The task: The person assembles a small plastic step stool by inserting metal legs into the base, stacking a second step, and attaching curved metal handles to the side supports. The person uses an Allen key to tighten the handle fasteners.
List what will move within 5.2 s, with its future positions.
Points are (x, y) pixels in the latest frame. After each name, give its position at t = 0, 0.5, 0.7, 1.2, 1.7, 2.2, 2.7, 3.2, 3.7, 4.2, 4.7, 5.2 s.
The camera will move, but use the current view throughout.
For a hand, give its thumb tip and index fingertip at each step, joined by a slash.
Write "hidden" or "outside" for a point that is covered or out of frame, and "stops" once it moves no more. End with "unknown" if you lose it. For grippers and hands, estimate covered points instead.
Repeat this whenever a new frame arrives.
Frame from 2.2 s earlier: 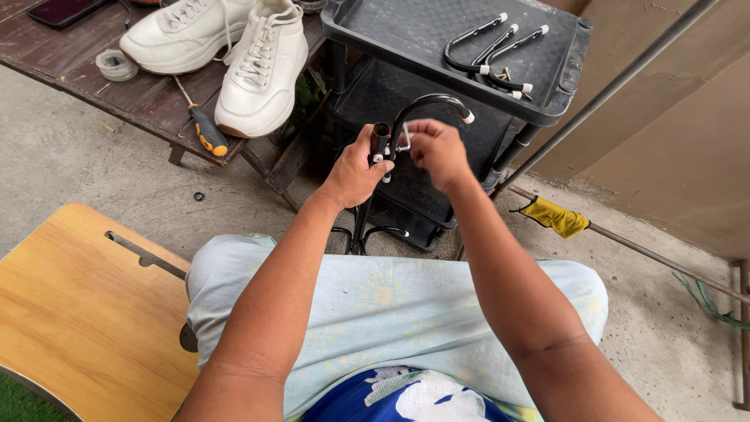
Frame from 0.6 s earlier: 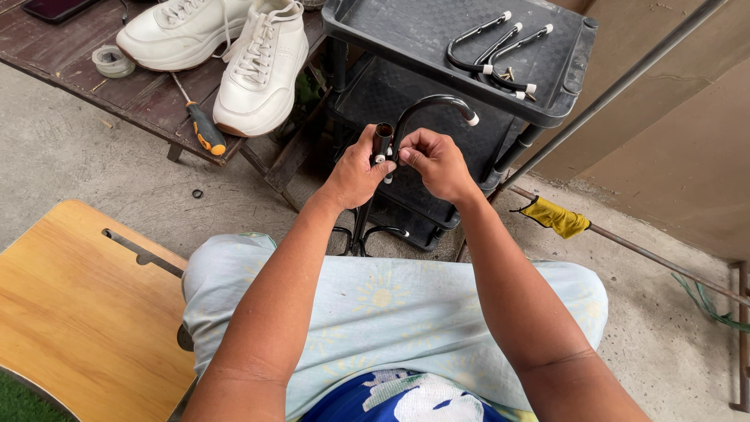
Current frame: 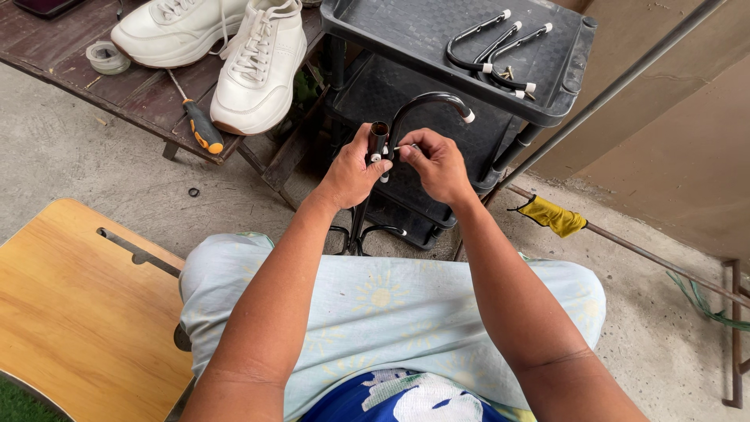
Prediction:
black metal rack pole with hooks: (361, 205) (366, 201) (365, 203) (360, 204) (369, 202) (360, 128) (394, 114) (396, 27) (333, 76) (346, 134) (284, 153) (315, 153)
curved black hook with white tips: (416, 100) (430, 98) (428, 99) outside (465, 42) (481, 43) stops
small metal screw: (396, 148) (451, 128) (474, 120) (536, 98) (536, 98) (536, 98) (536, 98) (536, 98) hidden hidden hidden hidden
left hand: (390, 163)/(383, 139) (394, 164)/(388, 140) (394, 163)/(387, 139) (388, 167)/(379, 132) (384, 191)/(375, 172) (375, 111)/(367, 98) outside (394, 117)/(361, 28) (370, 162)/(344, 120) (384, 197)/(346, 157) (331, 205)/(284, 153) (357, 196)/(309, 148)
right hand: (404, 148)/(404, 150) (540, 71)/(548, 74) (515, 58)/(511, 62) (540, 29)/(545, 36) (475, 58)/(494, 48) (425, 171)/(429, 171) (354, 198)/(367, 181) (365, 83)/(379, 51) (380, 118)/(362, 105) (399, 176)/(387, 171) (339, 180)/(327, 180) (366, 165)/(356, 175)

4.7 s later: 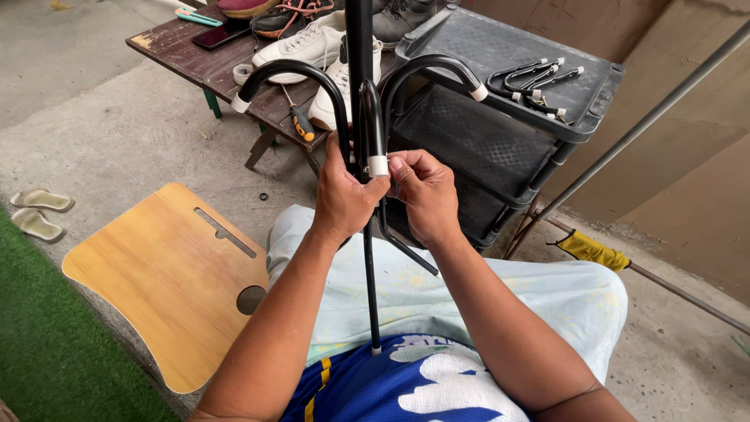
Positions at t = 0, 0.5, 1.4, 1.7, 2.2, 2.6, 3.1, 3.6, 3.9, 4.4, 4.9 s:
black metal rack pole with hooks: (364, 135) (384, 136) (397, 138) (395, 142) (397, 143) (400, 143) (391, 145) (394, 142) (398, 141) (400, 145) (400, 147)
silver Allen key: hidden hidden (428, 178) (429, 191) (421, 187) (430, 190) (422, 182) (423, 171) (429, 156) (431, 175) (436, 153)
left hand: (391, 170)/(365, 133) (408, 167)/(380, 132) (416, 183)/(395, 146) (414, 183)/(397, 147) (416, 182)/(398, 145) (416, 186)/(396, 143) (413, 180)/(395, 144) (414, 191)/(407, 155) stops
right hand: (396, 158)/(388, 159) (415, 149)/(407, 158) (426, 157)/(425, 165) (419, 161)/(421, 175) (423, 162)/(415, 168) (424, 166)/(424, 172) (421, 163)/(418, 175) (420, 186)/(429, 179) (427, 154)/(426, 147) (431, 192)/(429, 191) (442, 150)/(437, 150)

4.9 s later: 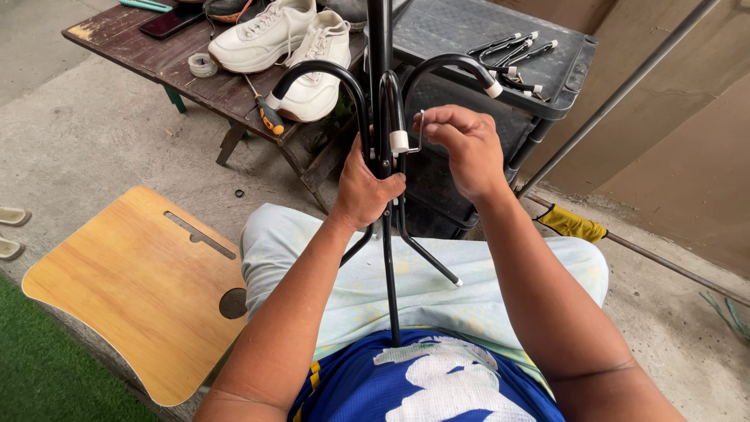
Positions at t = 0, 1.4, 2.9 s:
silver Allen key: (421, 132) (421, 134) (419, 158)
right hand: (427, 130)/(421, 129) (412, 133)/(420, 143) (418, 173)/(427, 168)

